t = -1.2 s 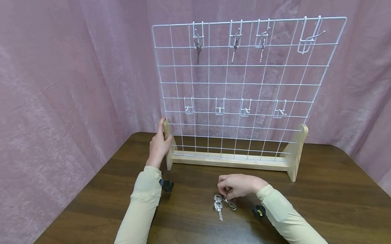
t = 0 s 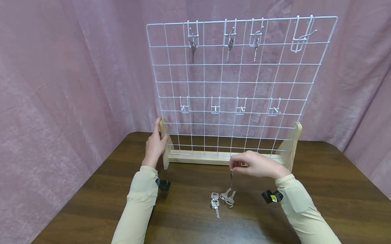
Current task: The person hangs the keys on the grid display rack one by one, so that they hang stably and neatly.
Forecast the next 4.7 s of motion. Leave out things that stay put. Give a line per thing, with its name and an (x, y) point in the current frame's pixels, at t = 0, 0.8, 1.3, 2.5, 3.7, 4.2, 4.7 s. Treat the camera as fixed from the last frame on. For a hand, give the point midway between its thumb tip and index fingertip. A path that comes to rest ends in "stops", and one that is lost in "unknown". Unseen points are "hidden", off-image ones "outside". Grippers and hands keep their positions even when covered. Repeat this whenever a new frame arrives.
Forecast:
silver key with ring: (232, 178) (241, 159) (249, 135) (315, 52) (311, 49) (297, 50) (297, 50)
right hand: (230, 170) (242, 153) (250, 128) (319, 31) (320, 27) (314, 48) (298, 74)

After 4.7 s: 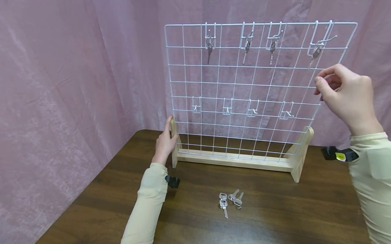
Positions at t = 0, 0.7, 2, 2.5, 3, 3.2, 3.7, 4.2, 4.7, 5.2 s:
silver key with ring: (224, 207) (224, 207) (224, 207) (224, 207) (224, 207) (224, 207) (230, 209) (229, 210) (227, 209) (222, 187)
right hand: (315, 79) (294, 109) (250, 154) (232, 172) (222, 191) (221, 199) (228, 207) (230, 207) (227, 204) (223, 182)

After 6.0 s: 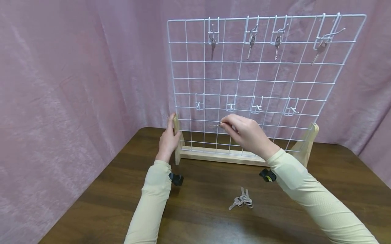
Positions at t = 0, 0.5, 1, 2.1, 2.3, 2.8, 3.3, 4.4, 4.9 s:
silver key with ring: (218, 126) (215, 122) (216, 138) (207, 116) (206, 115) (200, 112) stops
right hand: (220, 126) (219, 124) (216, 127) (206, 108) (203, 105) (197, 103) (195, 102) (211, 130) (226, 179)

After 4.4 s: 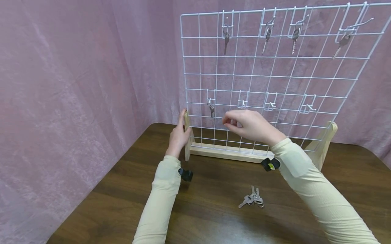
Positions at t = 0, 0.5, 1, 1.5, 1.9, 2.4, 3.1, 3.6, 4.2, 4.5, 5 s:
silver key with ring: (253, 195) (253, 195) (253, 195) hidden hidden hidden (254, 189) (255, 188) (256, 186) (254, 171) (265, 157)
right hand: (222, 126) (236, 176) (242, 187) (246, 192) (243, 192) (243, 195) (246, 188) (249, 188) (251, 182) (252, 168) (262, 152)

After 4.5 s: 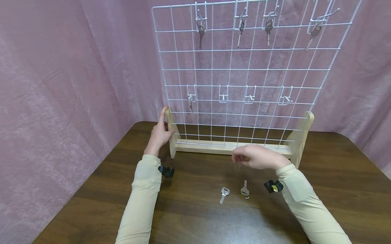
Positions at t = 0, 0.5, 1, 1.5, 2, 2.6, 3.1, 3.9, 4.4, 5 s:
silver key with ring: (238, 165) (247, 151) (253, 141) (243, 125) (231, 111) (223, 105) stops
right hand: (236, 162) (245, 146) (253, 134) (242, 117) (231, 100) (223, 95) (224, 96) (223, 144) (219, 184) (222, 191)

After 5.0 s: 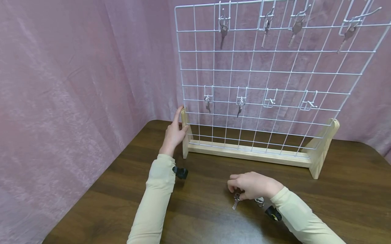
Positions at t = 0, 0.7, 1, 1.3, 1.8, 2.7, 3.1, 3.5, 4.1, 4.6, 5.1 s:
square-headed silver key: (236, 199) (236, 199) (238, 199) (237, 198) (237, 181) (252, 162) (258, 154) (257, 148) (257, 149) (262, 154) (263, 149)
right hand: (235, 195) (237, 194) (238, 195) (238, 195) (235, 179) (249, 161) (256, 152) (259, 147) (261, 148) (261, 147) (261, 142)

